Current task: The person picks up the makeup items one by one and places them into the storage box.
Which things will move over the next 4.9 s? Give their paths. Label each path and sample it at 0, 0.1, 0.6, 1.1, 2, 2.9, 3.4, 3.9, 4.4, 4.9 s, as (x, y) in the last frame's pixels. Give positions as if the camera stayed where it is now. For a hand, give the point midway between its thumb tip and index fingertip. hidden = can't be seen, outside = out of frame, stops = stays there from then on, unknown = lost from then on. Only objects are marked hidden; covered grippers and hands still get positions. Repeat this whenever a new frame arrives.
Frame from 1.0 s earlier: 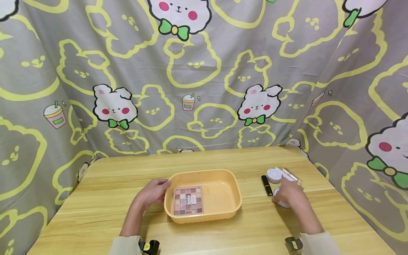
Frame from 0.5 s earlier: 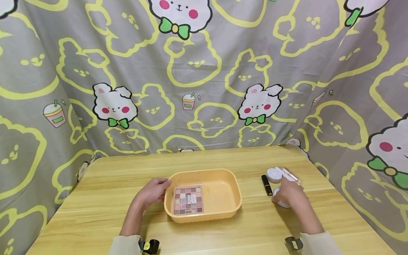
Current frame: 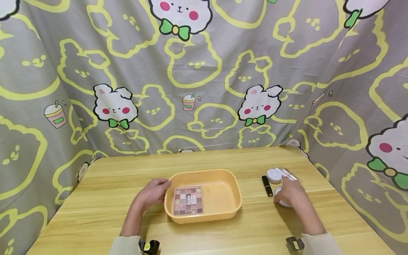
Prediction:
round pink powder compact: (283, 196) (284, 196) (282, 186) (276, 177) (260, 176) (241, 176) (233, 178) (224, 182) (216, 189) (213, 194)
right hand: (283, 193) (283, 193) (282, 184) (277, 178) (260, 177) (240, 177) (231, 179) (222, 183) (213, 192) (211, 196)

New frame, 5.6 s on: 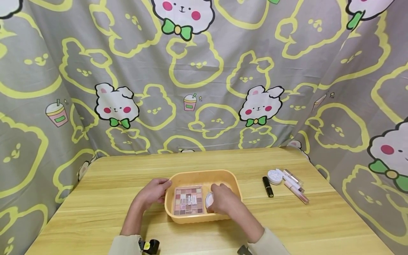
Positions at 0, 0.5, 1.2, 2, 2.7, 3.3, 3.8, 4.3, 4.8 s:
right hand: (210, 205) (210, 205) (210, 206) (210, 207) (210, 206) (210, 207) (210, 208) (210, 195) (217, 178)

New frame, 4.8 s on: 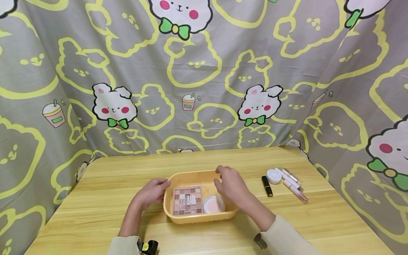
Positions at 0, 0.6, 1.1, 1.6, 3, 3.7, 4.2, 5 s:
small round white jar: (274, 176) (274, 176) (274, 176) hidden (273, 175) (272, 174) (272, 171) (262, 166)
right hand: (216, 178) (233, 167) (250, 161) (263, 162) (272, 174) (272, 174) (274, 172) (262, 168)

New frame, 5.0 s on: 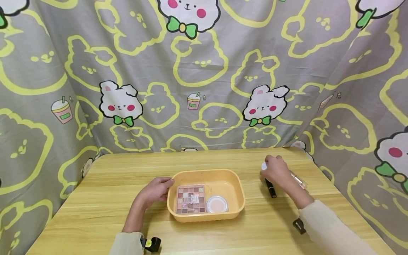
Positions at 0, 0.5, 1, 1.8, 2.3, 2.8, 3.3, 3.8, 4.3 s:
small round white jar: (267, 166) (256, 164) (244, 163) (223, 174) (217, 182) (217, 185) (216, 186) stops
right hand: (267, 169) (255, 165) (242, 164) (221, 176) (215, 185) (215, 188) (215, 187) (215, 186) (211, 187)

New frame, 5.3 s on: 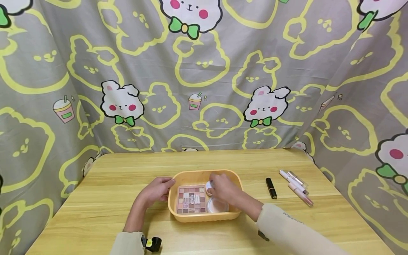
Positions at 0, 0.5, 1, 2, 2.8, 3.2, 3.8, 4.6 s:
right hand: (209, 188) (209, 188) (209, 188) (211, 184) (226, 166) (237, 164) (243, 169) (238, 179)

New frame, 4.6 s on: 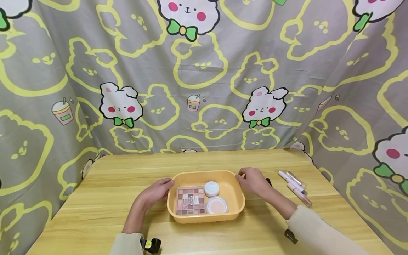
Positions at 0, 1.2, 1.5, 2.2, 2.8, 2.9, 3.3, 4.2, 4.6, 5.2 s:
right hand: (237, 179) (256, 173) (262, 174) (271, 183) (272, 187) (272, 187) (272, 187) (272, 187) (272, 187) (269, 181)

